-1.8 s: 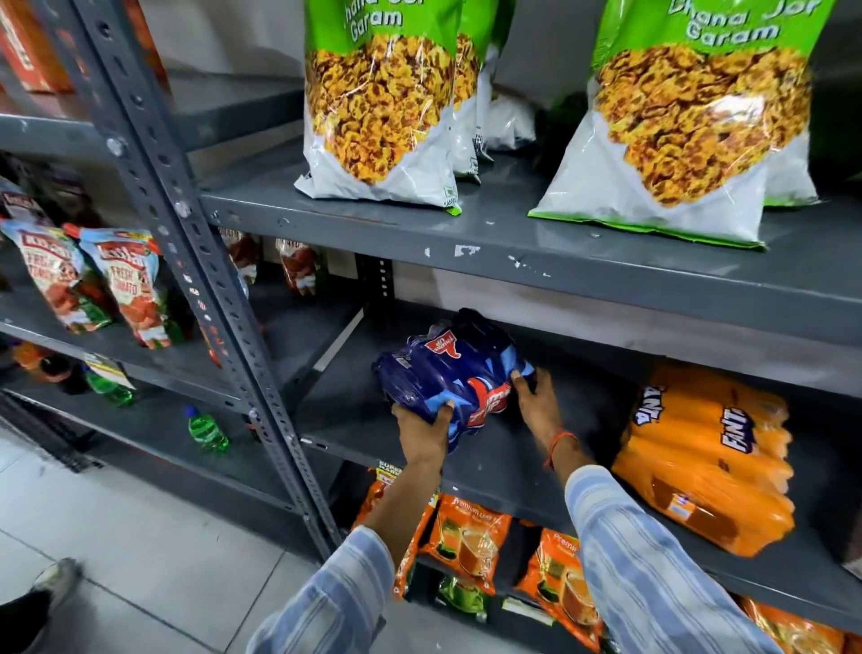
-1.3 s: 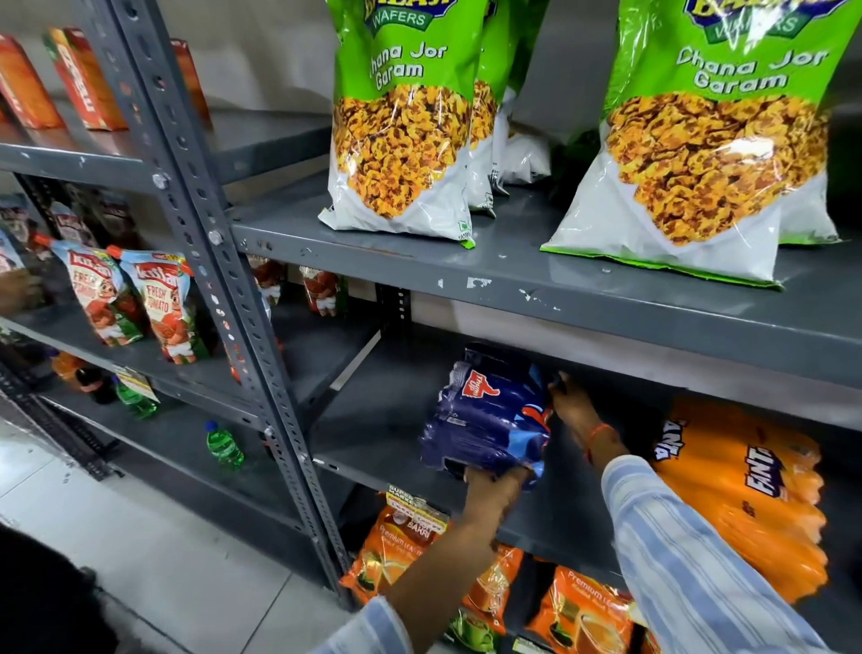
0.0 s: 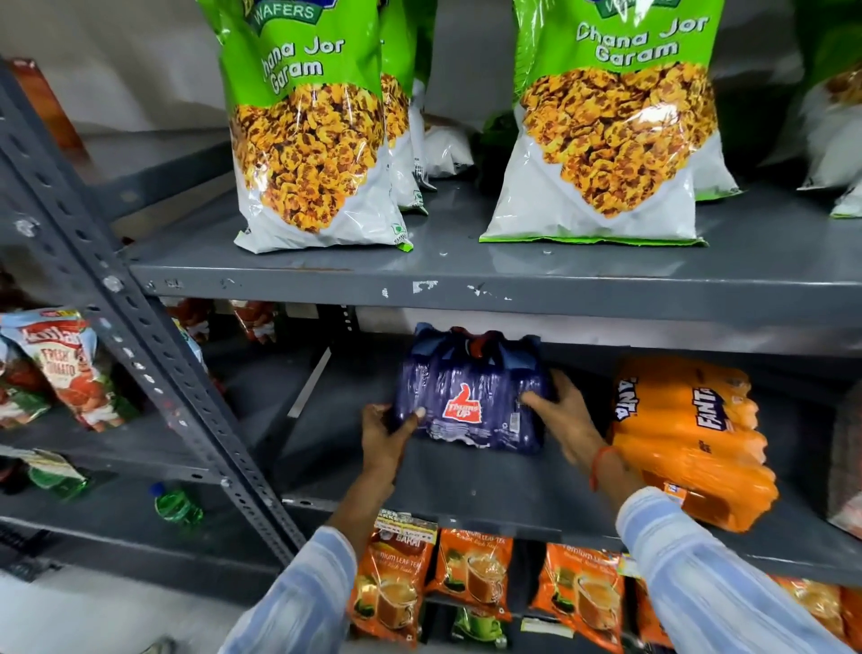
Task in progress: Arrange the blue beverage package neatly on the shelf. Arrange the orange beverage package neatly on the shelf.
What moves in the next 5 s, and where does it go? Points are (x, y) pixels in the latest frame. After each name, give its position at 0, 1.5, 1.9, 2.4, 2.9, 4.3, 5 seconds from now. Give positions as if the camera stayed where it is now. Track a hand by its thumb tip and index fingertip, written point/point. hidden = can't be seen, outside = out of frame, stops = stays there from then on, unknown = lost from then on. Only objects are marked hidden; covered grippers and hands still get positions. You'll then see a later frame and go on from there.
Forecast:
blue Thums Up bottle pack: (471, 387) (483, 401) (479, 410) (497, 436) (498, 440) (502, 446) (502, 446)
orange Fanta bottle pack: (692, 434) (692, 434) (692, 434) (692, 434) (692, 434) (714, 419) (711, 423)
left hand: (424, 418)/(401, 411) (481, 433)/(414, 396) (434, 428)/(412, 398) (431, 451)/(421, 421) (515, 457)/(446, 404) (721, 455)/(636, 392) (761, 469)/(661, 441)
right hand: (520, 402)/(532, 373) (560, 413)/(541, 399) (550, 372)/(522, 387) (590, 410)/(559, 410) (613, 410)/(607, 392) (752, 440)/(766, 416) (813, 389)/(756, 400)

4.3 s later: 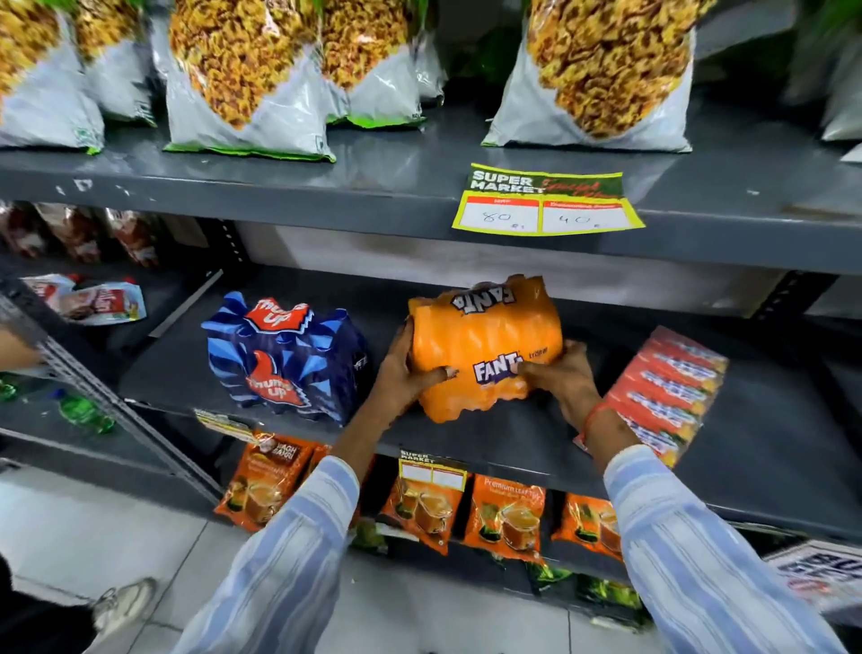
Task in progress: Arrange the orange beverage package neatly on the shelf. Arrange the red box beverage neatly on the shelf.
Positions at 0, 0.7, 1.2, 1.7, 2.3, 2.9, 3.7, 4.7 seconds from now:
orange Fanta bottle pack: (485, 347) (484, 350) (477, 372) (463, 354) (463, 373) (460, 382) stops
red juice carton pack: (663, 394) (663, 394) (663, 394) (663, 394) (663, 394) (663, 394) (630, 403) (648, 411)
left hand: (459, 372)/(418, 318) (490, 386)/(424, 360) (475, 366)/(443, 343) (446, 360)/(396, 335) (403, 375)/(387, 353) (432, 380)/(385, 339) (653, 435)/(582, 433) (628, 410)/(620, 417)
right hand: (514, 367)/(548, 351) (575, 325)/(544, 336) (541, 406)/(530, 422) (462, 435)/(451, 403) (536, 368)/(525, 378) (540, 381)/(544, 373) (706, 382)/(721, 366) (710, 349)/(742, 345)

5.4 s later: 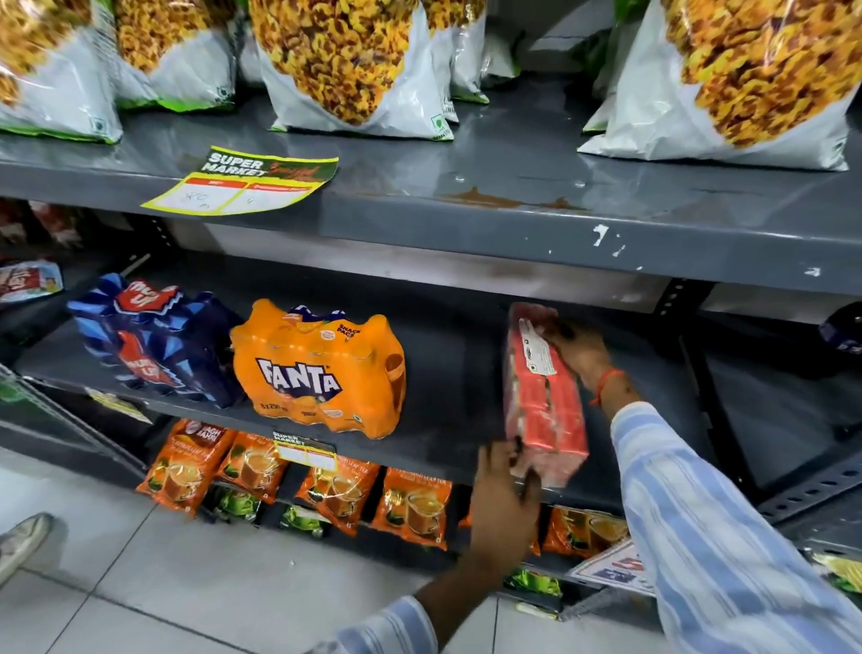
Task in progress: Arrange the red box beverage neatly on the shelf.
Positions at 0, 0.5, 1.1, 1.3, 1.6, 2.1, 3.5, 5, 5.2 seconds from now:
red juice carton pack: (543, 394) (534, 394) (540, 393) (532, 397) (520, 399) (520, 401) (497, 417) (536, 428) (536, 430)
left hand: (530, 468)/(522, 443) (481, 357)/(449, 332) (473, 392)/(452, 382) (480, 435)/(467, 420) (531, 488)/(536, 467) (463, 351)/(439, 335) (413, 419)/(406, 399) (442, 423)/(435, 390) (449, 426)/(441, 393)
right hand: (536, 328)/(544, 326) (545, 419)/(576, 362) (591, 404)/(611, 397) (584, 380)/(579, 373) (525, 374)/(522, 363) (591, 407)/(607, 407) (576, 419)/(579, 410) (580, 417)/(634, 427) (587, 419)/(647, 432)

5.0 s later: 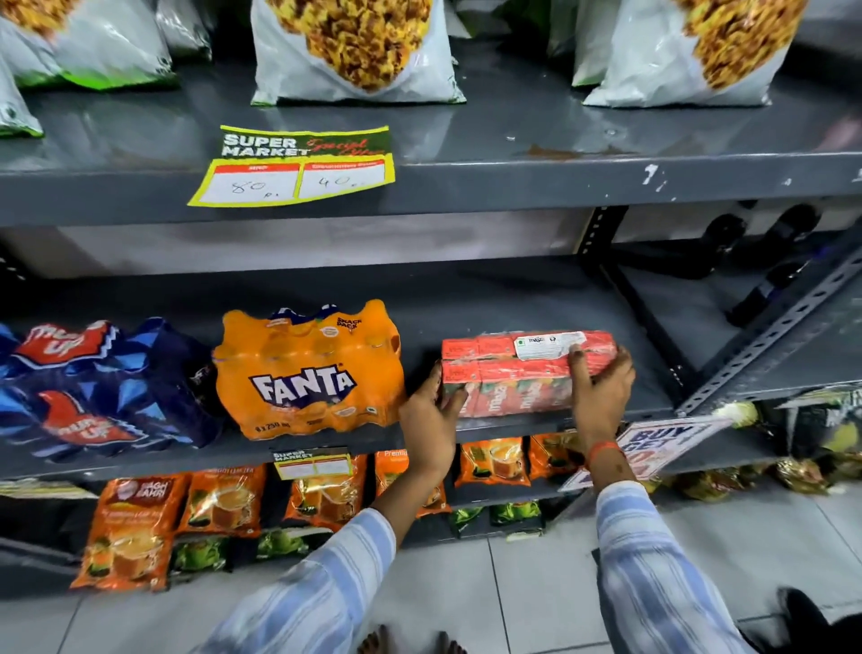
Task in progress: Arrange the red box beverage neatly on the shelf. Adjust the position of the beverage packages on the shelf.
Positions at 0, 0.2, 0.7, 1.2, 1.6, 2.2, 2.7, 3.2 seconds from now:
blue Thums Up bottle pack: (92, 388) (92, 388) (92, 388) (92, 388) (92, 388) (90, 382) (85, 386) (75, 380)
orange Fanta bottle pack: (310, 369) (310, 369) (322, 367) (329, 366) (332, 366) (318, 372) stops
left hand: (465, 389)/(444, 361) (472, 390)/(451, 363) (309, 388)/(225, 358) (303, 387)/(238, 360) (307, 390)/(240, 364) (47, 395)/outside (38, 408)/outside (54, 428)/outside
right hand: (576, 351)/(614, 348) (583, 350)/(626, 349) (373, 368)/(405, 334) (369, 365)/(401, 342) (382, 365)/(409, 344) (139, 395)/(187, 354) (87, 397)/(174, 366) (124, 410)/(176, 374)

